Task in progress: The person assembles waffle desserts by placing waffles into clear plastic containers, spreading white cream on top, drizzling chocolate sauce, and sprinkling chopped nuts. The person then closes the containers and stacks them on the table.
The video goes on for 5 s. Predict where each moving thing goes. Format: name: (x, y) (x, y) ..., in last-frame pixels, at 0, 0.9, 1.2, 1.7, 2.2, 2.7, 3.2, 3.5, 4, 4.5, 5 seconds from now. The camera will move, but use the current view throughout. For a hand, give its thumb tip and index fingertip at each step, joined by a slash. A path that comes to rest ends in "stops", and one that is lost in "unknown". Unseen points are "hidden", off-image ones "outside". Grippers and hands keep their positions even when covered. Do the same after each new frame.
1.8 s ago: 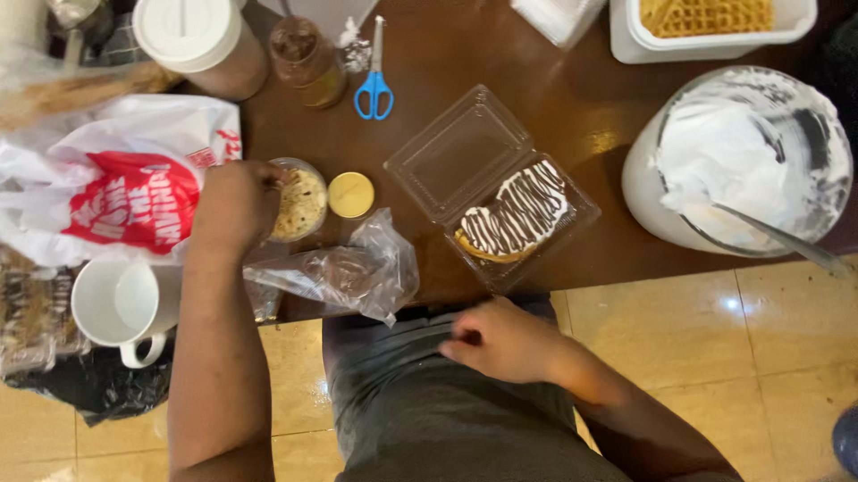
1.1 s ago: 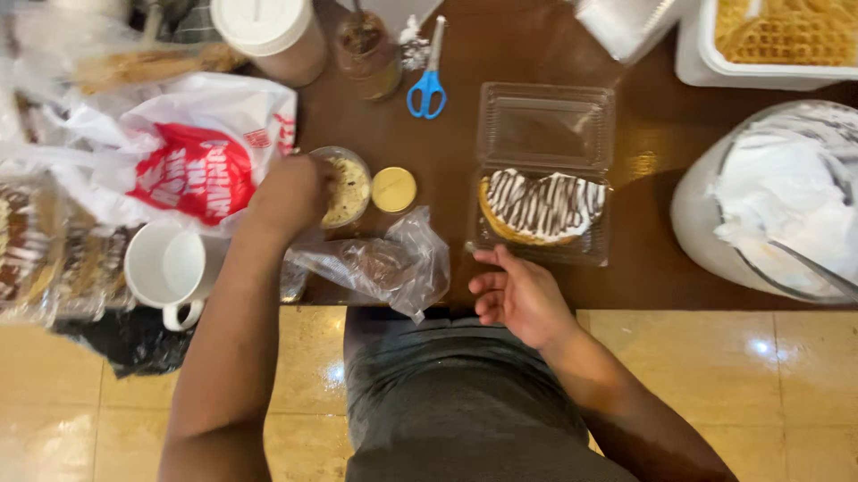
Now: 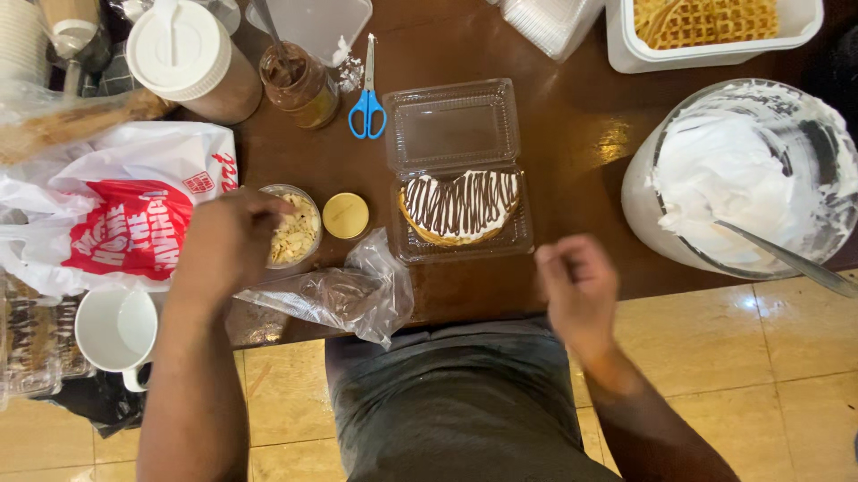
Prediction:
left hand: (274, 217)/(287, 206) (296, 234)/(298, 216) (277, 230)/(271, 208) (284, 242)/(284, 216) (281, 227)/(293, 218) (434, 190)/(454, 183) (493, 188)/(497, 191) (375, 198)/(385, 186) (290, 247)/(291, 229) (283, 227)/(290, 214) (461, 196)/(482, 190)
right hand: (538, 245)/(542, 252) (453, 174)/(438, 174) (442, 183)/(429, 184) (473, 175)/(463, 176) (490, 269)/(481, 256) (459, 313)/(451, 310) (463, 316)/(455, 315) (463, 315)/(453, 314) (442, 319)/(433, 317) (447, 317)/(438, 316) (449, 313)/(442, 314)

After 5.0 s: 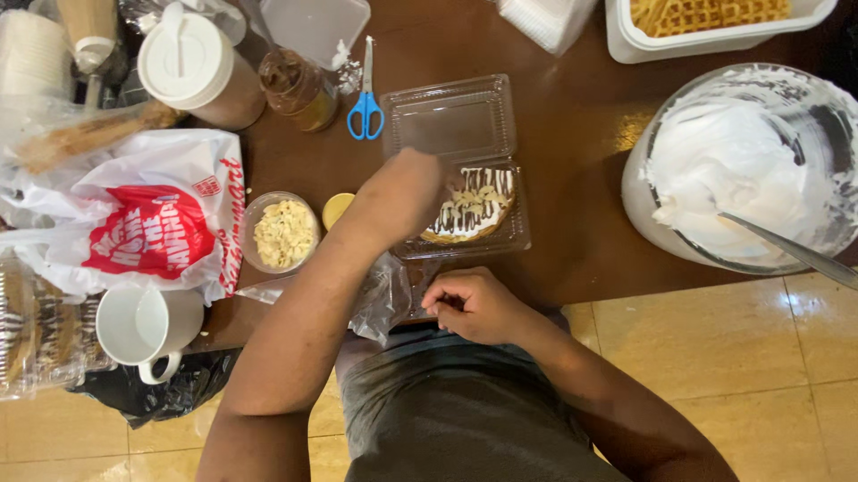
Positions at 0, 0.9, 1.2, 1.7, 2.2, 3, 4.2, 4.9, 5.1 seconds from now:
clear plastic clamshell container: (456, 166) (456, 166) (456, 166) (456, 166) (452, 203) (459, 207) outside outside outside
waffle with cream and chocolate drizzle: (466, 206) (466, 206) (466, 206) (466, 206) (454, 200) (460, 204) outside outside outside
left hand: (439, 191)/(461, 184) (409, 190)/(428, 186) (435, 188)/(460, 185) (375, 119)/(367, 106) (365, 204)/(379, 200) (401, 247)/(390, 222) (19, 406)/outside outside (34, 360)/outside
right hand: (435, 307)/(428, 308) (437, 306)/(429, 306) (438, 303)/(429, 302) (518, 118)/(522, 106) (527, 193)/(520, 193) (524, 236)/(535, 214) (16, 241)/(16, 245) outside (193, 256)/(190, 242)

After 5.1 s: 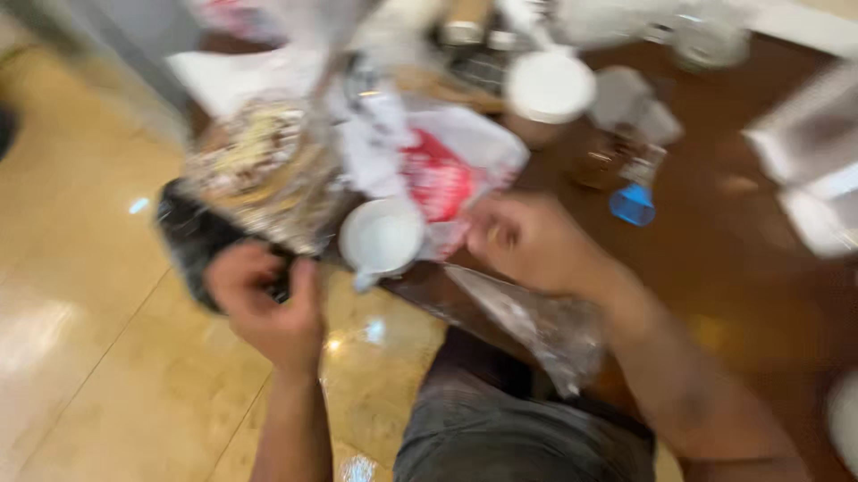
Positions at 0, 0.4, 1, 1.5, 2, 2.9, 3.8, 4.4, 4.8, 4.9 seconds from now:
stack of clear plastic containers: (811, 167) (811, 167) (811, 167) outside (788, 113) (787, 150) (786, 156) (792, 153) stops
left hand: (313, 259)/(276, 260) (684, 340)/(684, 315) outside (853, 170)/outside (768, 166)/(743, 129) (726, 216)/(731, 196) (734, 214)/(742, 200) (760, 210)/(760, 204) stops
right hand: (477, 244)/(471, 230) (661, 345)/(649, 334) (692, 386)/(685, 378) (839, 232)/outside (819, 180)/outside (775, 215)/(808, 198) (755, 220)/(790, 200) (760, 216)/(782, 205) (770, 214)/(796, 205) (769, 212)/(791, 209)

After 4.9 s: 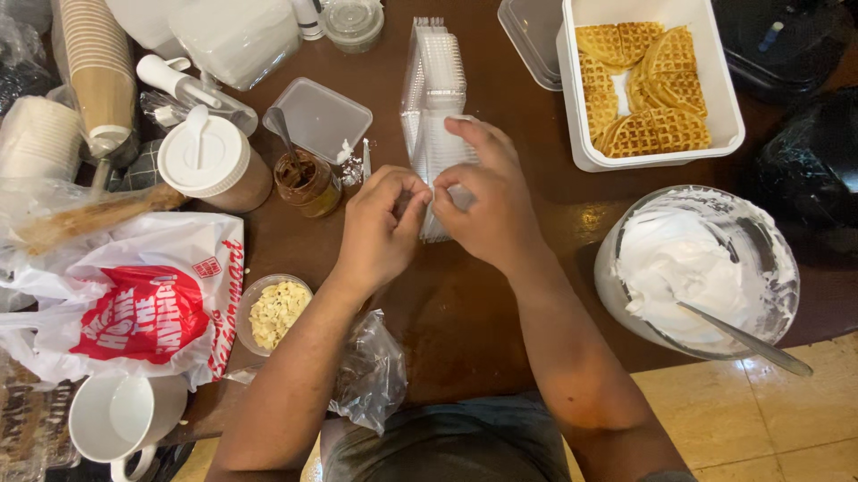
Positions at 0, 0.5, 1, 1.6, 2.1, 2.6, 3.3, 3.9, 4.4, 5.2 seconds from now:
stack of clear plastic containers: (437, 126) (426, 131) (477, 128) (476, 94) stops
clear plastic clamshell container: hidden (388, 114) (426, 54) (450, 239) (444, 236) (444, 236) (444, 236) (443, 246) (446, 251) (463, 252)
half-round waffle: (654, 134) (654, 134) (654, 134) (654, 134) (639, 123) (630, 126) (459, 266) (448, 277) (452, 284) (471, 280)
metal spoon: (739, 336) (739, 336) (739, 336) (739, 336) (739, 336) (739, 336) (739, 336) (739, 336) (739, 336) (721, 294)
left hand: (426, 194)/(419, 191) (385, 172)/(373, 155) (399, 95)/(399, 81) (493, 321)/(501, 304) (419, 325)/(418, 292) (380, 316)/(379, 290) (404, 286)/(415, 261) (393, 295)/(397, 252) (379, 304)/(381, 265) (411, 269)/(411, 270)
right hand: (437, 194)/(445, 187) (455, 175)/(482, 154) (542, 146)/(552, 123) (578, 291)/(579, 256) (656, 135)/(615, 99) (661, 145)/(632, 107) (496, 256)/(489, 252) (503, 278)/(502, 243) (500, 288)/(510, 249) (737, 317)/(772, 326)

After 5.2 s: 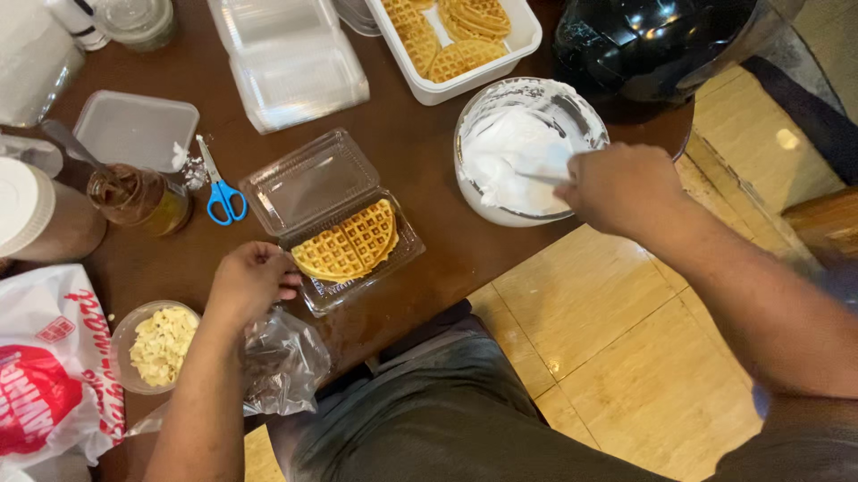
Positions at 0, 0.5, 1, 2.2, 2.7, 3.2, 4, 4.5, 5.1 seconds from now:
clear plastic clamshell container: (331, 221) (353, 214) (347, 238) (326, 236) (345, 231) (362, 234) (364, 235) (335, 231) (299, 236)
half-round waffle: (349, 245) (373, 242) (385, 246) (359, 231) (387, 232) (398, 239) (398, 239) (377, 233) (335, 236)
metal spoon: (547, 179) (581, 175) (575, 192) (423, 264) (533, 205) (566, 172) (559, 196) (503, 205) (415, 239)
left hand: (285, 255)/(287, 257) (313, 248)/(315, 253) (327, 273)/(329, 275) (314, 282)/(310, 284) (327, 281)/(329, 286) (340, 285)/(343, 284) (339, 287)/(340, 289) (317, 285)/(316, 286) (290, 296)/(284, 297)
right hand: (559, 191)/(587, 190) (646, 165)/(607, 161) (607, 192)/(604, 195) (460, 286)/(460, 274) (580, 223)/(569, 229) (586, 180)/(591, 182) (603, 194)/(592, 209) (552, 231)/(546, 219) (449, 261)/(450, 254)

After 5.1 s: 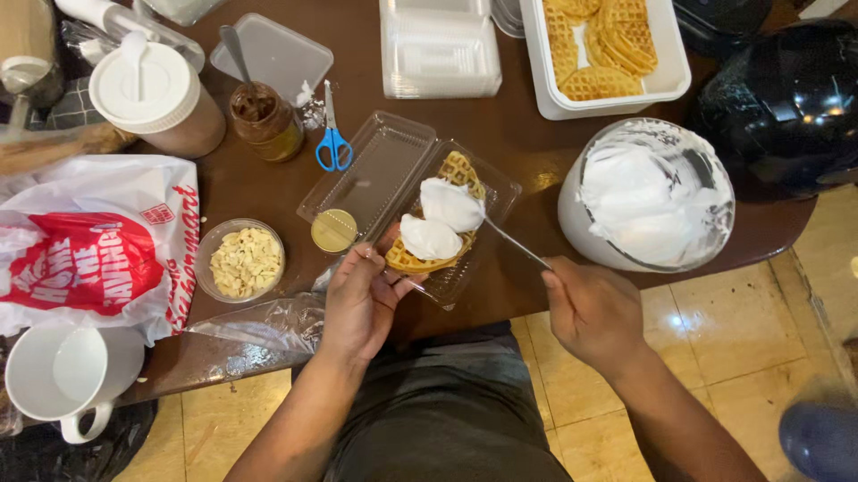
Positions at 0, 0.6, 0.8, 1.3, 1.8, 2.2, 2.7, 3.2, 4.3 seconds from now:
clear plastic clamshell container: (409, 204) (404, 203) (405, 202) (409, 204) (410, 212) (429, 219) (406, 212) (388, 205) (407, 213)
half-round waffle: (441, 214) (437, 211) (436, 209) (440, 210) (434, 220) (437, 227) (438, 235) (435, 216) (441, 220)
metal spoon: (512, 241) (495, 257) (494, 259) (511, 239) (533, 217) (549, 223) (554, 205) (497, 270) (509, 254)
right hand: (549, 274)/(551, 268) (539, 280)/(532, 280) (539, 279)/(533, 280) (551, 263)/(548, 260) (583, 243)/(581, 234) (609, 242)/(610, 234) (608, 233)/(604, 227) (549, 286)/(541, 289) (565, 271)/(562, 265)

